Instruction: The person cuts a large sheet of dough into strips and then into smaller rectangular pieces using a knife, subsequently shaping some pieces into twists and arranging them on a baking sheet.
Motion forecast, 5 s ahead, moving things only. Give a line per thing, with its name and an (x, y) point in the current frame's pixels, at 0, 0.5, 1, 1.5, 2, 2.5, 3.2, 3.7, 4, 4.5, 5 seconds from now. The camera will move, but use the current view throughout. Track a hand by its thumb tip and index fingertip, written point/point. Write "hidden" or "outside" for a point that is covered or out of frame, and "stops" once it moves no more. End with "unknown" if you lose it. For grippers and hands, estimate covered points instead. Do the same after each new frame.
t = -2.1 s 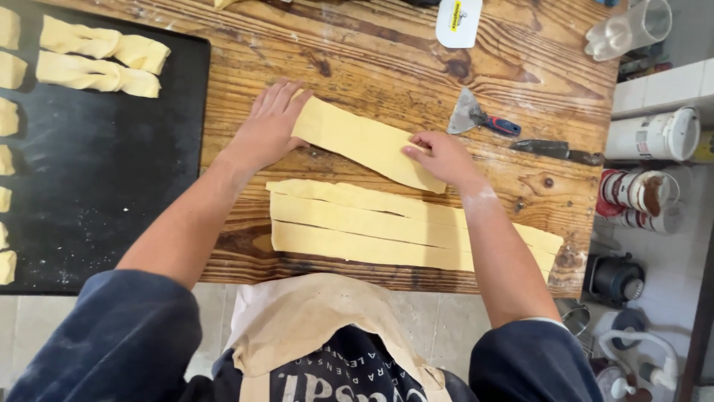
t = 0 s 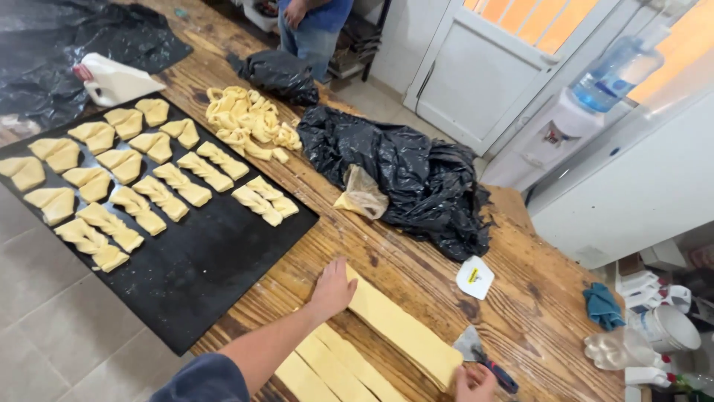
black kitchen knife: outside outside outside (358, 298) (345, 271) (346, 270) (372, 292) (390, 302) (388, 305) (425, 338) (436, 339)
folded dough strip: (404, 329) (395, 328) (394, 327) (387, 320) (384, 315) (387, 318) (380, 313) (382, 313) (381, 315) (408, 331) (409, 332)
left hand: (358, 280)/(349, 260) (368, 313)/(366, 282) (326, 311)/(337, 282) (328, 306)/(349, 274) (329, 315)/(351, 274) (350, 313)/(366, 276) (363, 328)/(384, 291) (374, 337)/(393, 294) (373, 338)/(388, 301) (395, 361)/(417, 313) (411, 357)/(422, 323)

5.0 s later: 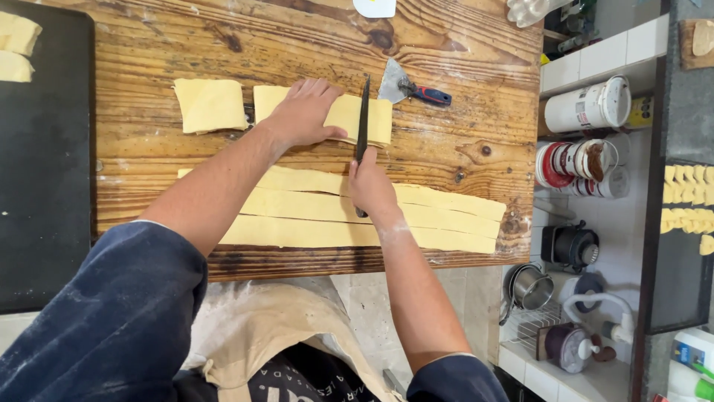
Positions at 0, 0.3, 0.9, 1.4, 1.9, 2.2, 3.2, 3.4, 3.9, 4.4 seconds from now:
black kitchen knife: (363, 128) (358, 130) (422, 219) (456, 234) (503, 210) (488, 171) (496, 186) (528, 184) (521, 176) (489, 147)
flat rectangular dough piece: hidden hidden (379, 125) (385, 124) (455, 138) (457, 137) (451, 142) (447, 136) stops
small dough trimming: hidden hidden hidden hidden hidden hidden (495, 180) (482, 174) (476, 185) (368, 257)
left hand: (343, 141)/(339, 95) (345, 134)/(339, 91) (383, 129)/(374, 105) (403, 138)/(395, 124) (437, 134)/(439, 112) (452, 161)/(459, 133) (475, 149)/(469, 124) (500, 172)/(480, 151) (483, 188)/(480, 166) (373, 253)/(361, 245)
right hand: (354, 164)/(361, 164) (352, 161)/(360, 158) (411, 244)/(409, 252) (441, 256)/(437, 264) (484, 227)/(482, 236) (474, 195)/(473, 202) (488, 208)/(487, 214) (513, 208)/(506, 215) (521, 203)/(524, 197) (460, 169)/(465, 150)

